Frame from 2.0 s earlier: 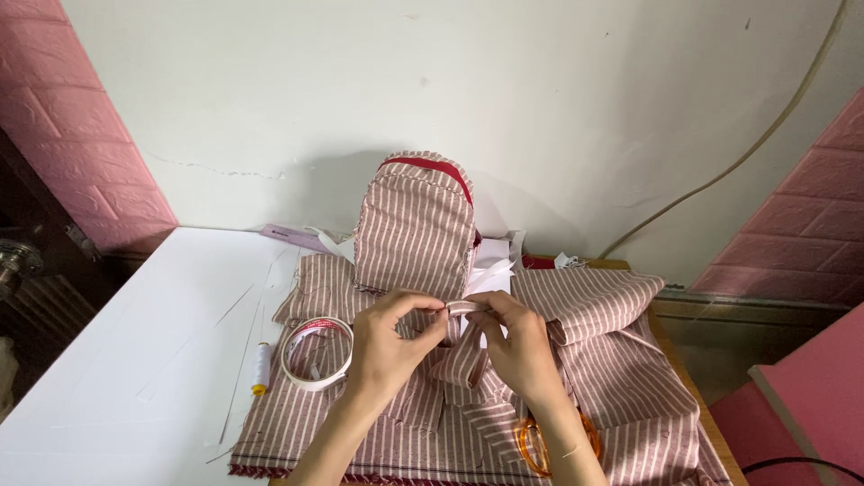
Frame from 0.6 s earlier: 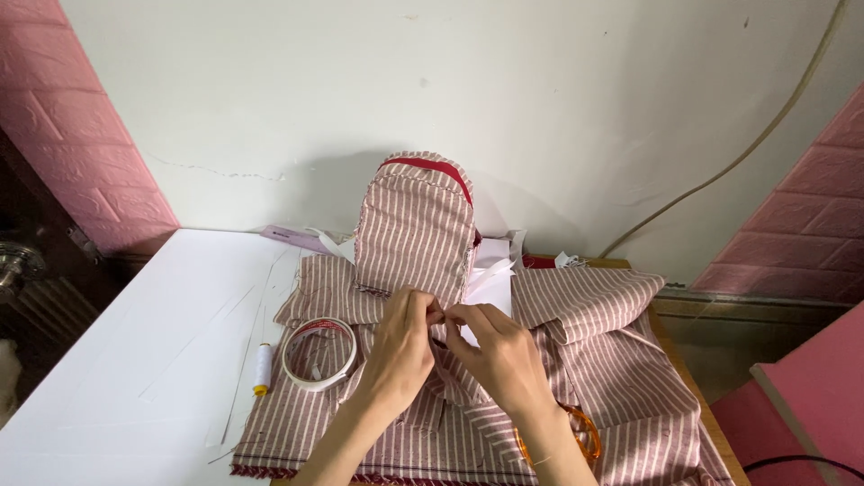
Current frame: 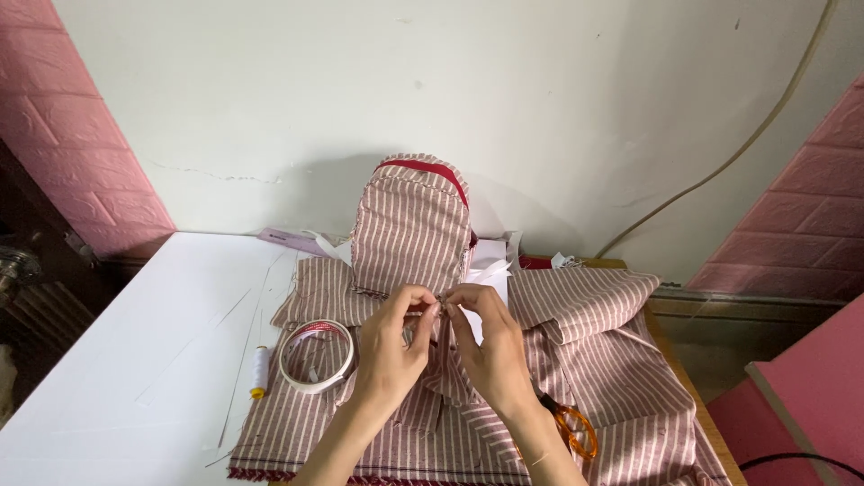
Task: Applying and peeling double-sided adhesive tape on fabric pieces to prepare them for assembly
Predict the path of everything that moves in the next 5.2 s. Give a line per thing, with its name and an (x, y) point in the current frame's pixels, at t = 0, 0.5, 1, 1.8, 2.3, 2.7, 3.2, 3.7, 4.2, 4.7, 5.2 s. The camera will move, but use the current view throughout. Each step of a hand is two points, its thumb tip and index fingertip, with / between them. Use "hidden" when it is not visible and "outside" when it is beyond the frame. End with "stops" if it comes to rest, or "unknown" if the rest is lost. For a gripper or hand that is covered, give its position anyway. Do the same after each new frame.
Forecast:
narrow pink striped fabric strip: (447, 354) (447, 356) (450, 362) (459, 369) (461, 369) (475, 366) (460, 358) (453, 356) (446, 351) (451, 355) (454, 325)
left hand: (435, 310)/(432, 302) (431, 322)/(433, 304) (440, 330)/(429, 319) (438, 322)/(438, 315) (437, 326)/(430, 313) (437, 316)/(438, 306) (447, 322)/(443, 310) (441, 315)/(433, 305) (422, 325)/(433, 305) (447, 331)/(443, 323) (439, 317)/(444, 314)
right hand: (456, 314)/(451, 301) (458, 316)/(451, 310) (454, 322)/(448, 304) (460, 317)/(449, 312) (467, 312)/(460, 302) (474, 306)/(474, 285) (459, 317)/(457, 303) (456, 314)/(453, 303) (463, 316)/(452, 318) (473, 321)/(457, 319) (446, 325)/(445, 299)

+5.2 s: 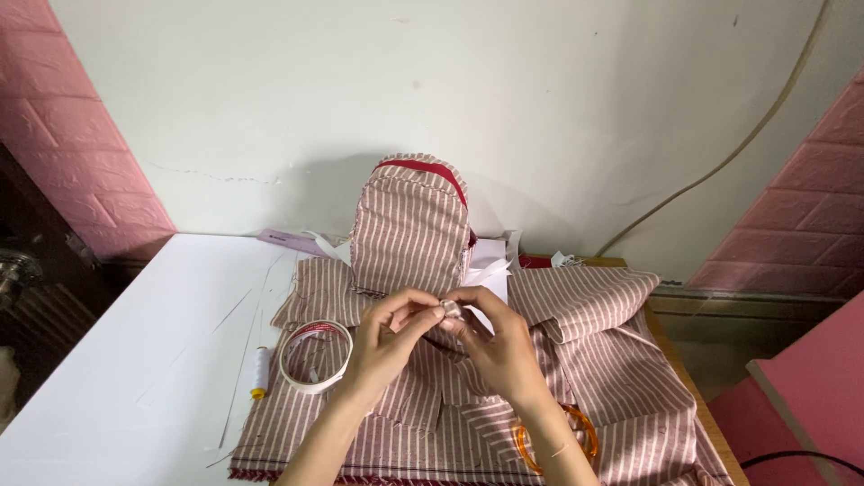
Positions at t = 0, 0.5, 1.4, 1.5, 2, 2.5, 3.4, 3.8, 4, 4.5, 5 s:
narrow pink striped fabric strip: (454, 324) (494, 364) (446, 315) (442, 319) (417, 331) (434, 355) (468, 356) (458, 368) stops
left hand: (439, 317)/(443, 313) (448, 323)/(449, 308) (437, 308)/(440, 313) (431, 304)/(436, 302) (396, 288)/(401, 278) (409, 288)/(420, 300) (449, 314)/(444, 311) (441, 310)/(448, 310) (439, 319)/(435, 316) (440, 310)/(443, 294) (437, 313)/(432, 314)
right hand: (445, 324)/(445, 298) (493, 304)/(480, 284) (446, 321)/(432, 330) (445, 321)/(431, 327) (412, 353)/(409, 355) (444, 320)/(430, 322) (464, 312)/(460, 298) (440, 325)/(432, 319) (436, 327)/(424, 338) (442, 314)/(429, 317) (430, 333)/(431, 322)

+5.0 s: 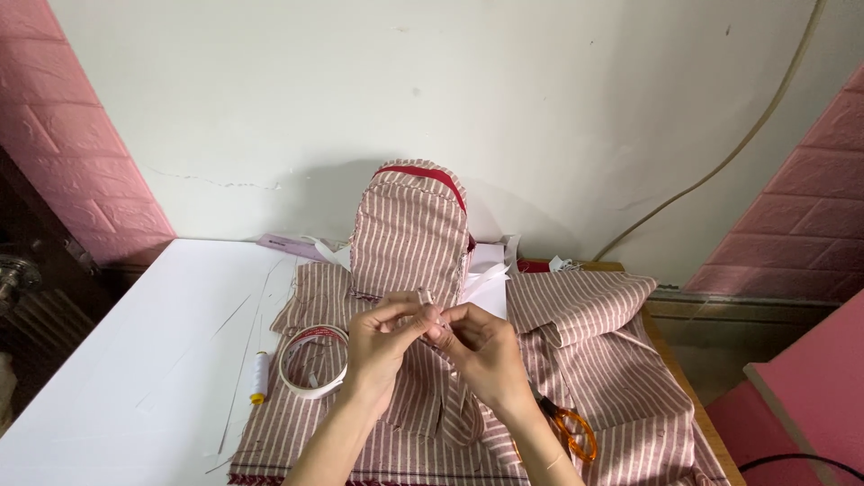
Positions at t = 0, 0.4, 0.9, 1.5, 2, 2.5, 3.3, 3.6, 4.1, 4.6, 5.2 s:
narrow pink striped fabric strip: (456, 378) (452, 376) (461, 370) (457, 369) (452, 360) (453, 355) (443, 336) stops
left hand: (436, 316)/(431, 318) (431, 315)/(418, 319) (438, 315)/(438, 304) (432, 309)/(437, 306) (424, 304)/(425, 299) (419, 313)/(424, 293) (433, 316)/(434, 313) (426, 325)/(434, 318) (432, 314)/(439, 321) (438, 319)/(436, 306) (440, 324)/(441, 312)
right hand: (429, 336)/(430, 326) (438, 322)/(429, 326) (453, 313)/(453, 325) (443, 320)/(436, 324) (443, 324)/(445, 304) (446, 324)/(446, 309) (443, 322)/(441, 314) (451, 328)/(455, 308) (452, 323)/(445, 321) (456, 314)/(448, 312) (461, 320)/(454, 323)

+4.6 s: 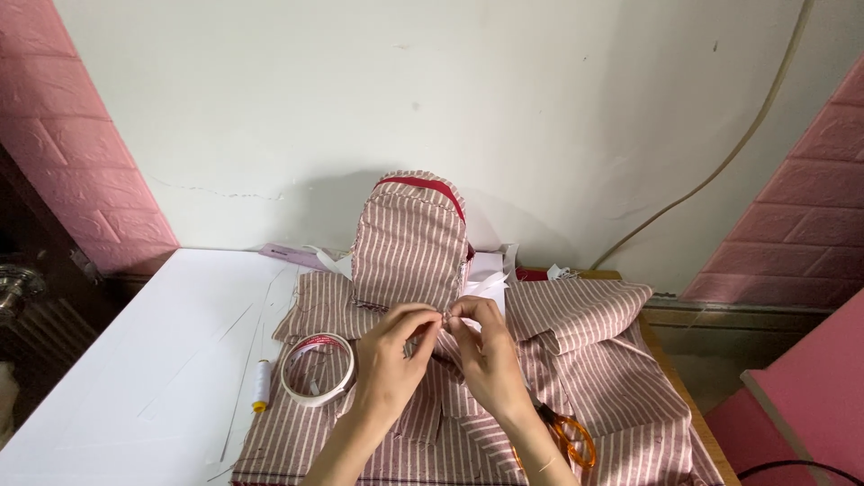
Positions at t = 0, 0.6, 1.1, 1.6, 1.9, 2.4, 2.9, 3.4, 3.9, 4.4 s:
narrow pink striped fabric strip: (447, 342) (447, 340) (447, 343) (478, 346) (464, 335) (452, 337) (440, 331) (437, 332) (441, 331) (444, 326)
left hand: (438, 326)/(436, 313) (441, 330)/(441, 319) (435, 335)/(433, 329) (423, 341)/(429, 333) (435, 334)/(436, 331) (437, 330)/(436, 314) (433, 321)/(428, 318) (427, 321)/(435, 323) (431, 323)/(430, 313) (435, 327)/(432, 316)
right hand: (456, 321)/(448, 319) (461, 327)/(454, 330) (452, 334)/(448, 317) (496, 323)/(486, 314) (452, 335)/(459, 295) (459, 327)/(448, 313) (437, 334)/(438, 331) (446, 333)/(440, 329) (444, 325)/(441, 319) (447, 331)/(444, 317)

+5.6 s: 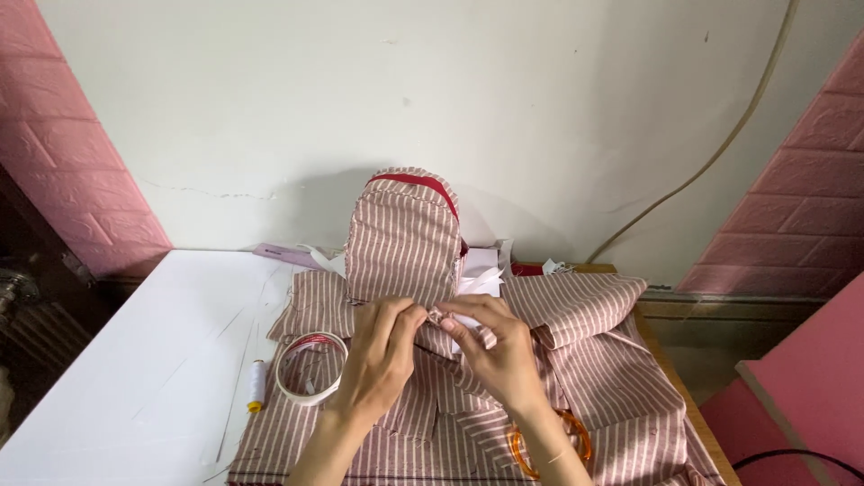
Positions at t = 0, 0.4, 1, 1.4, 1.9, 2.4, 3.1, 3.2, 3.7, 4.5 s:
left hand: (419, 320)/(417, 312) (430, 318)/(427, 317) (432, 323)/(425, 313) (415, 313)/(411, 306) (436, 321)/(423, 311) (432, 336)/(435, 323) (435, 327)/(430, 309) (433, 328)/(429, 308) (433, 328)/(423, 284) (430, 330)/(423, 307)
right hand: (441, 329)/(437, 304) (442, 327)/(441, 312) (442, 319)/(433, 320) (448, 316)/(444, 315) (444, 325)/(444, 312) (450, 320)/(445, 318) (446, 323)/(444, 309) (444, 326)/(441, 312) (450, 327)/(446, 318) (459, 323)/(454, 317)

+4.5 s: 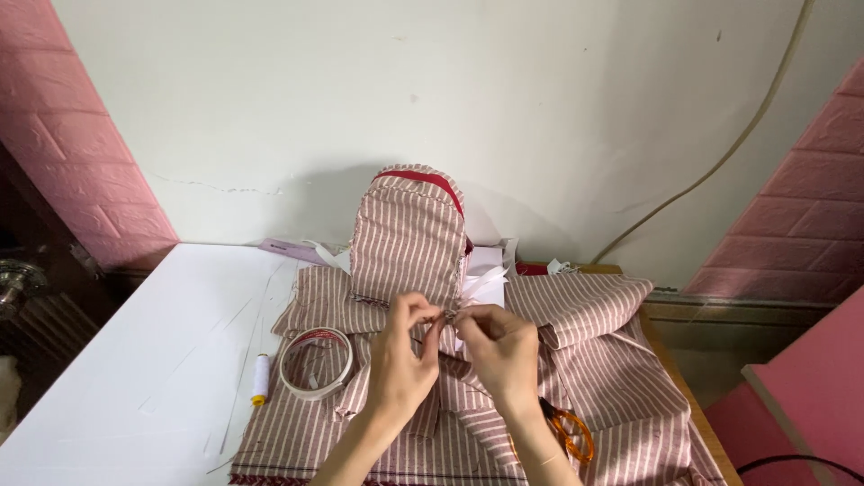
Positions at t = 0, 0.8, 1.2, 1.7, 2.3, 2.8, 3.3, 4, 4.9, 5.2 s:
left hand: (435, 329)/(429, 306) (440, 320)/(440, 309) (433, 327)/(440, 317) (439, 344)/(442, 330) (438, 339)/(440, 329) (441, 341)/(443, 334) (425, 317)/(428, 331) (434, 320)/(436, 304) (517, 447)/(514, 395) (527, 453)/(535, 437)
right hand: (464, 323)/(459, 317) (468, 316)/(460, 297) (462, 329)/(450, 306) (468, 328)/(448, 312) (470, 334)/(446, 314) (478, 322)/(461, 305) (462, 320)/(457, 289) (452, 319)/(446, 321) (471, 331)/(463, 328) (478, 329)/(471, 328)

